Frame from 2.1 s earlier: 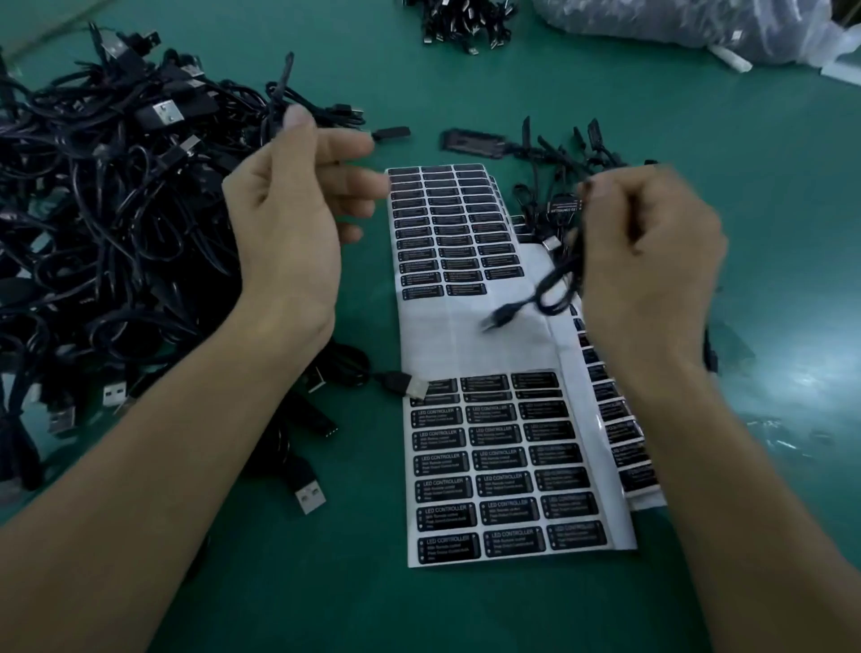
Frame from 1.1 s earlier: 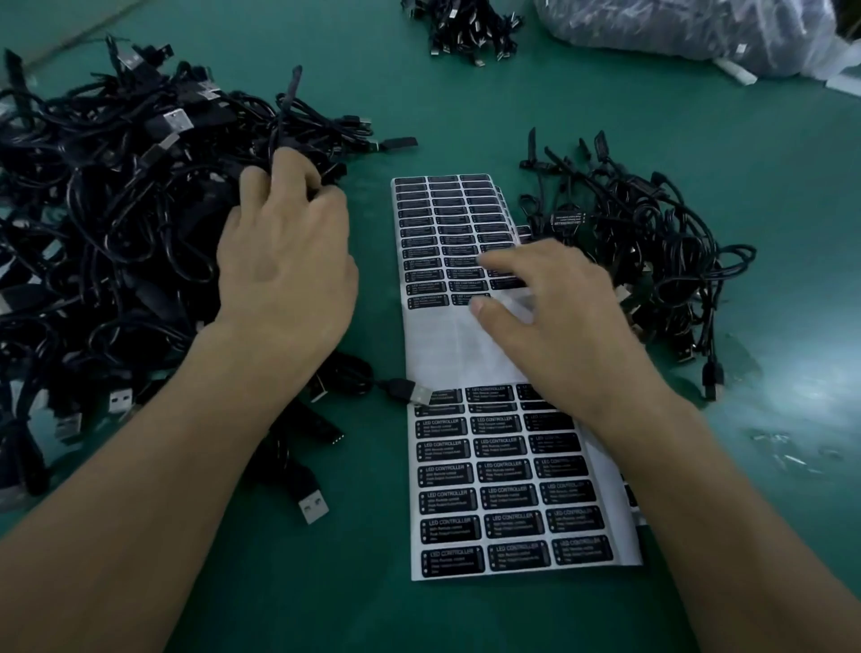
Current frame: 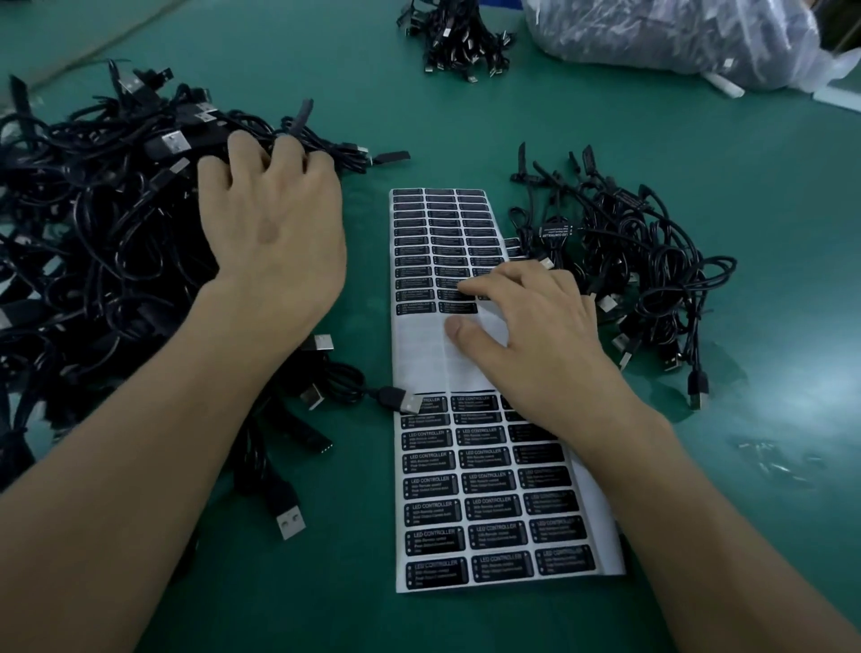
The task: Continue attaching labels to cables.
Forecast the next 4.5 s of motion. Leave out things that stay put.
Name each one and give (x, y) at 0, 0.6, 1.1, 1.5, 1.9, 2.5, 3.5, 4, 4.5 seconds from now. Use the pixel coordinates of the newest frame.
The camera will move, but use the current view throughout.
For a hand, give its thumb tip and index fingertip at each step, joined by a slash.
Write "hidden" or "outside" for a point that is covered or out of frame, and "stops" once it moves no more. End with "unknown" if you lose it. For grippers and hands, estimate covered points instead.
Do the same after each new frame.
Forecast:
black USB controller cable: (307, 140) (308, 142) (431, 146) (490, 280) (450, 257) (433, 237) (462, 261) (411, 212) (441, 238)
partly used sheet of black labels: (453, 287) (453, 287) (453, 287) (457, 283) (469, 280) (470, 292) (469, 295) stops
small black sticker label: (457, 307) (457, 307) (457, 307) (470, 305) (472, 300) (475, 293) (472, 286) (437, 258) (464, 282)
left hand: (303, 204)/(291, 174) (315, 192)/(294, 171) (405, 180)/(455, 144) (484, 258)/(483, 272) (447, 260)/(456, 261) (442, 279)/(471, 273) (477, 281)/(477, 296) (436, 232)/(443, 252) (462, 259)/(468, 275)
right hand: (450, 312)/(459, 277) (452, 312)/(458, 277) (448, 313)/(480, 258) (456, 314)/(479, 261) (496, 293)/(504, 240) (506, 282)/(506, 261) (486, 279)/(527, 281) (481, 314)/(522, 288) (435, 289)/(466, 313)

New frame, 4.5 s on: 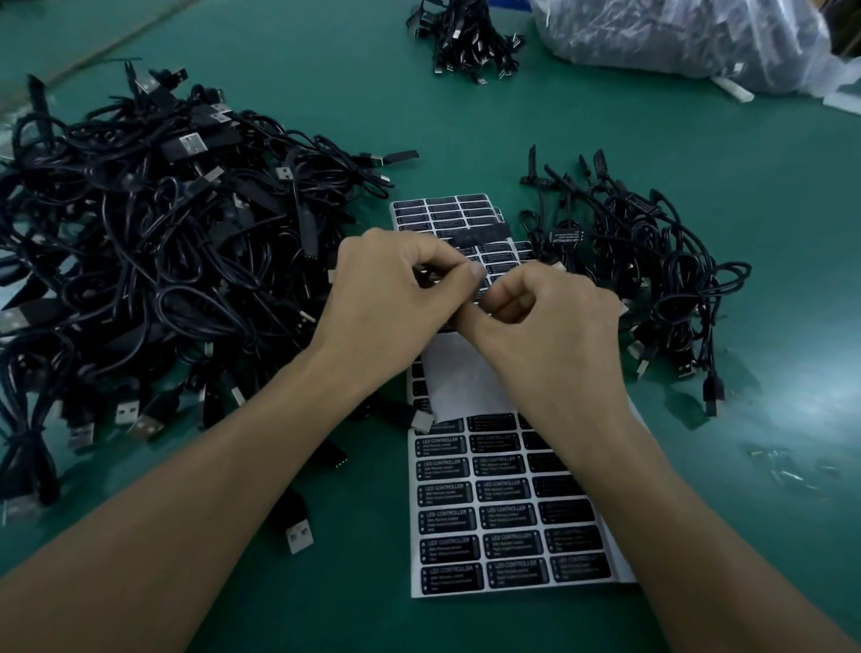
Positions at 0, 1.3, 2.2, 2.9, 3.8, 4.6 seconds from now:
black USB controller cable: (457, 242) (476, 272) (479, 264) (485, 268) stops
small black sticker label: (478, 285) (589, 171) (528, 232) (500, 255) stops
left hand: (476, 263)/(482, 279) (465, 233)/(454, 275) (470, 280)/(484, 281) (481, 295)/(498, 279) (480, 295)/(487, 281) (482, 299)/(490, 283)
right hand: (448, 292)/(479, 317) (518, 244)/(580, 196) (523, 246)/(520, 262) (501, 264)/(488, 279) stops

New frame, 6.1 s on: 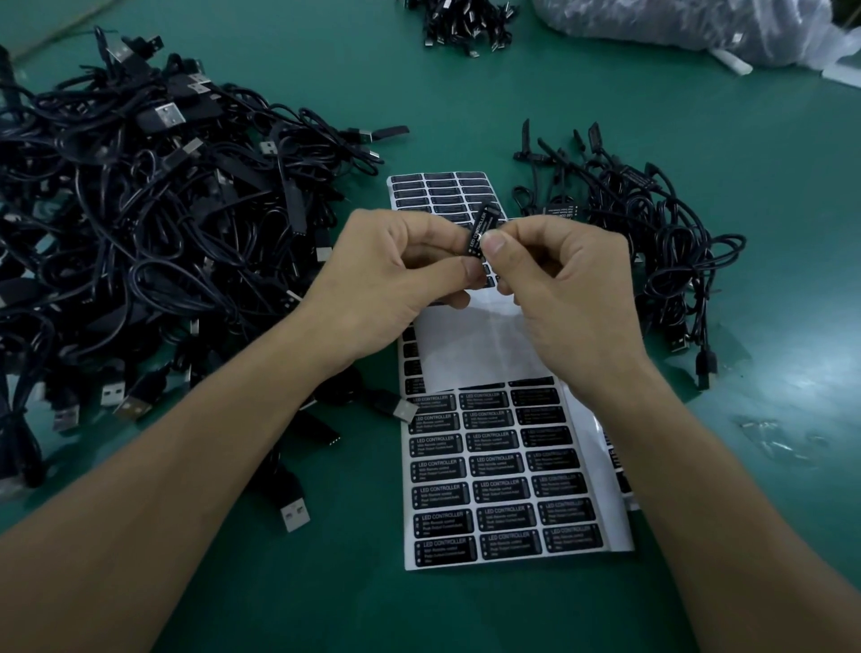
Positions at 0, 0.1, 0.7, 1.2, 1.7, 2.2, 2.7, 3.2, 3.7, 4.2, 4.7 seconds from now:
black USB controller cable: (475, 244) (475, 243) (475, 243) (476, 241) (472, 235) (476, 248) (454, 228) (415, 244) (400, 241) (620, 245) (644, 229)
small black sticker label: (483, 230) (483, 230) (483, 229) (483, 229) (479, 225) (469, 219) (459, 214) (413, 154) (365, 128) (671, 135) hidden
left hand: (478, 270)/(486, 259) (476, 272)/(484, 259) (476, 271)/(482, 258) (474, 263)/(481, 258) (464, 259)/(480, 265) (491, 266)/(480, 279) (467, 234)/(452, 248) (431, 165)/(439, 191) (396, 132)/(387, 163) (366, 156)/(396, 175) (358, 203)/(379, 193)
right hand: (481, 234)/(475, 252) (481, 234)/(477, 252) (480, 234)/(476, 254) (481, 235)/(477, 253) (479, 232)/(489, 266) (483, 228)/(483, 237) (470, 233)/(458, 224) (380, 304)/(388, 294) (378, 290)/(372, 293) (654, 176)/(640, 221) (672, 214)/(678, 171)

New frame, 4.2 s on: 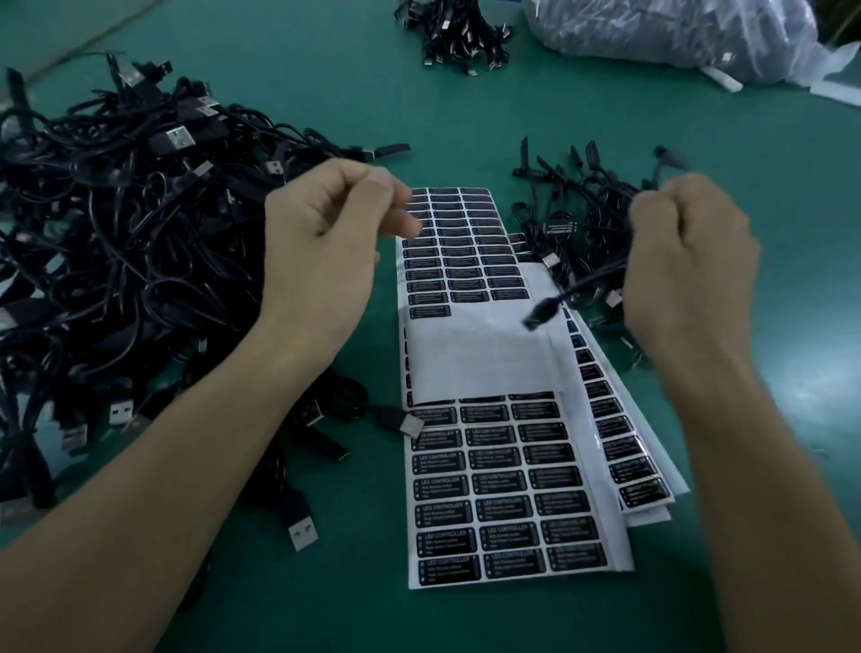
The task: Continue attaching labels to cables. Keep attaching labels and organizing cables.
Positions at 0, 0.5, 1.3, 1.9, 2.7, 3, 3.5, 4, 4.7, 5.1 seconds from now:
black USB controller cable: (622, 263) (643, 245) hidden hidden hidden hidden hidden hidden hidden hidden
black USB controller cable: hidden hidden (335, 161) (522, 254) (442, 227) (435, 245) (428, 259) (430, 262) (462, 273) (437, 269)
black USB controller cable: hidden hidden hidden (537, 216) (404, 149) (356, 177) (357, 192) (359, 188) (347, 191) (340, 192)
left hand: (376, 179)/(405, 198) (365, 222)/(386, 212) (358, 188)/(347, 177) (500, 251)/(520, 242) (409, 199)/(364, 177) (364, 202)/(357, 173) (387, 254)/(384, 178) (391, 229)/(385, 190) (452, 238)/(433, 244) (459, 277)/(450, 291)
right hand: (653, 197)/(641, 240) (671, 231)/(675, 189) (510, 270)/(512, 268) (472, 281)/(521, 175) (499, 237)/(506, 257) (499, 260)/(508, 266) (509, 275)/(499, 266) (503, 285)/(498, 287) (497, 274)/(489, 266) (469, 291)/(506, 254)

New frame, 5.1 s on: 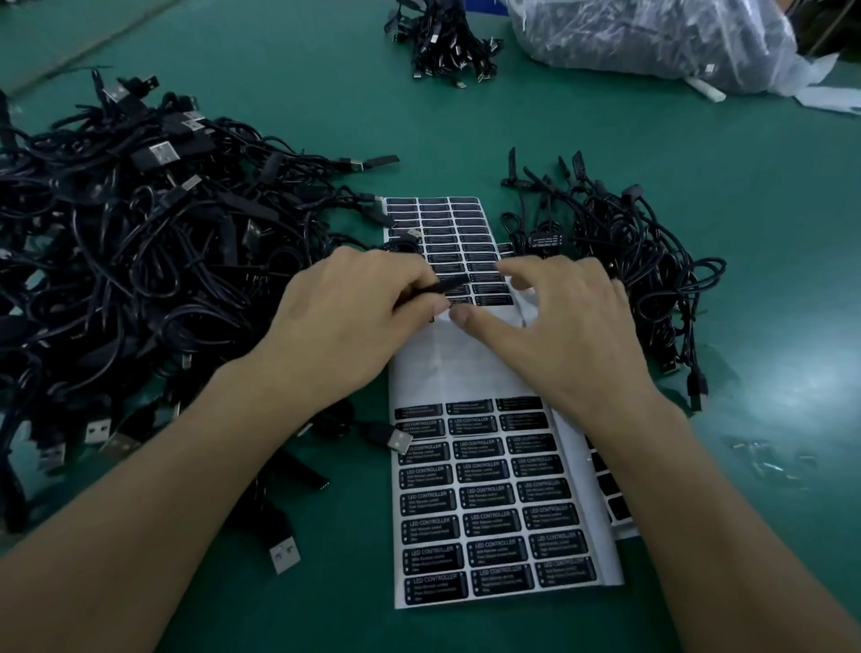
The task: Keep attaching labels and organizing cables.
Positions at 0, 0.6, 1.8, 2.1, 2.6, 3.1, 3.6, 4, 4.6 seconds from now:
black USB controller cable: (424, 280) (427, 259) (397, 254) (395, 253) (391, 252) (391, 252) (390, 279) (387, 279) (403, 287)
partly used sheet of black labels: (457, 298) (461, 295) (476, 296) (478, 288) (468, 295) stops
small black sticker label: hidden (425, 317) (433, 320) (432, 317) (426, 319) (429, 308) (419, 297) (429, 278) (448, 291)
left hand: (445, 287)/(437, 301) (423, 232)/(416, 295) (444, 325)/(462, 312) (464, 317)/(454, 298) (462, 315)/(454, 313) (440, 295)/(444, 310) (415, 276)/(424, 293) (428, 267)/(435, 286) (442, 277)/(455, 283)
right hand: (455, 301)/(493, 263) (462, 321)/(480, 246) (463, 312)/(472, 240) (475, 315)/(469, 255) (455, 310)/(457, 265) (457, 314)/(462, 267) (459, 315)/(468, 262) (457, 316)/(513, 254) (426, 302)/(441, 311)

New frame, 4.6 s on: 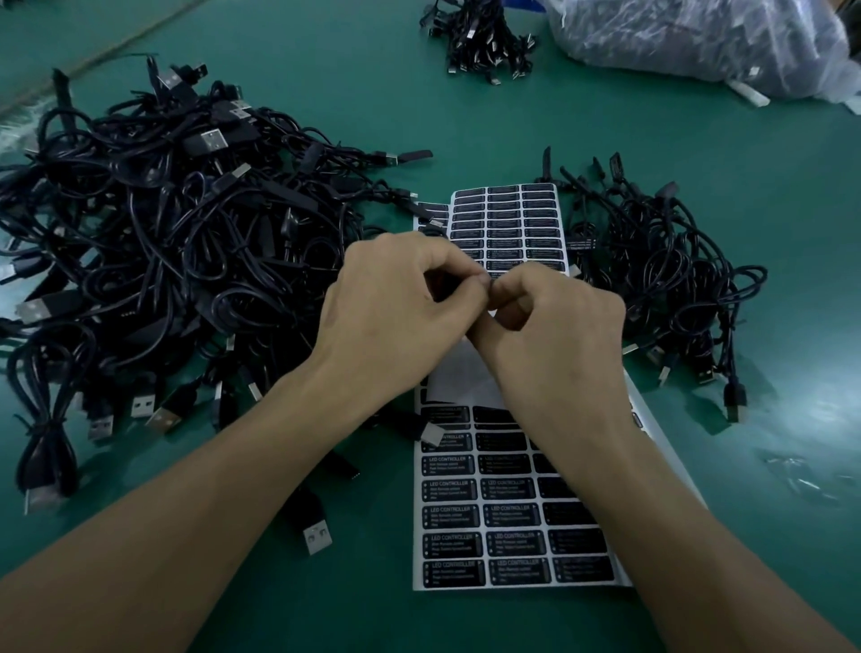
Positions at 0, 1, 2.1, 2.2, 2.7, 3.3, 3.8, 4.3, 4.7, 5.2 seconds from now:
black USB controller cable: (441, 280) (486, 268) (481, 283) (480, 281) (480, 279) (481, 278) stops
small black sticker label: (487, 285) (511, 259) (495, 273) stops
left hand: (481, 272)/(493, 278) (494, 291)/(487, 243) (486, 317)/(489, 273) (485, 314)/(490, 272) (485, 315)/(489, 268) (485, 314)/(488, 267) (490, 304)/(485, 267) (479, 297)/(484, 267) stops
right hand: (462, 296)/(476, 306) (509, 264)/(512, 285) (493, 275)/(494, 295) (493, 276)/(493, 294) (492, 271)/(493, 291) (492, 272)/(493, 290) (492, 273)/(492, 293) (493, 274)/(494, 297) (492, 276)/(493, 296) (489, 268)/(505, 297)

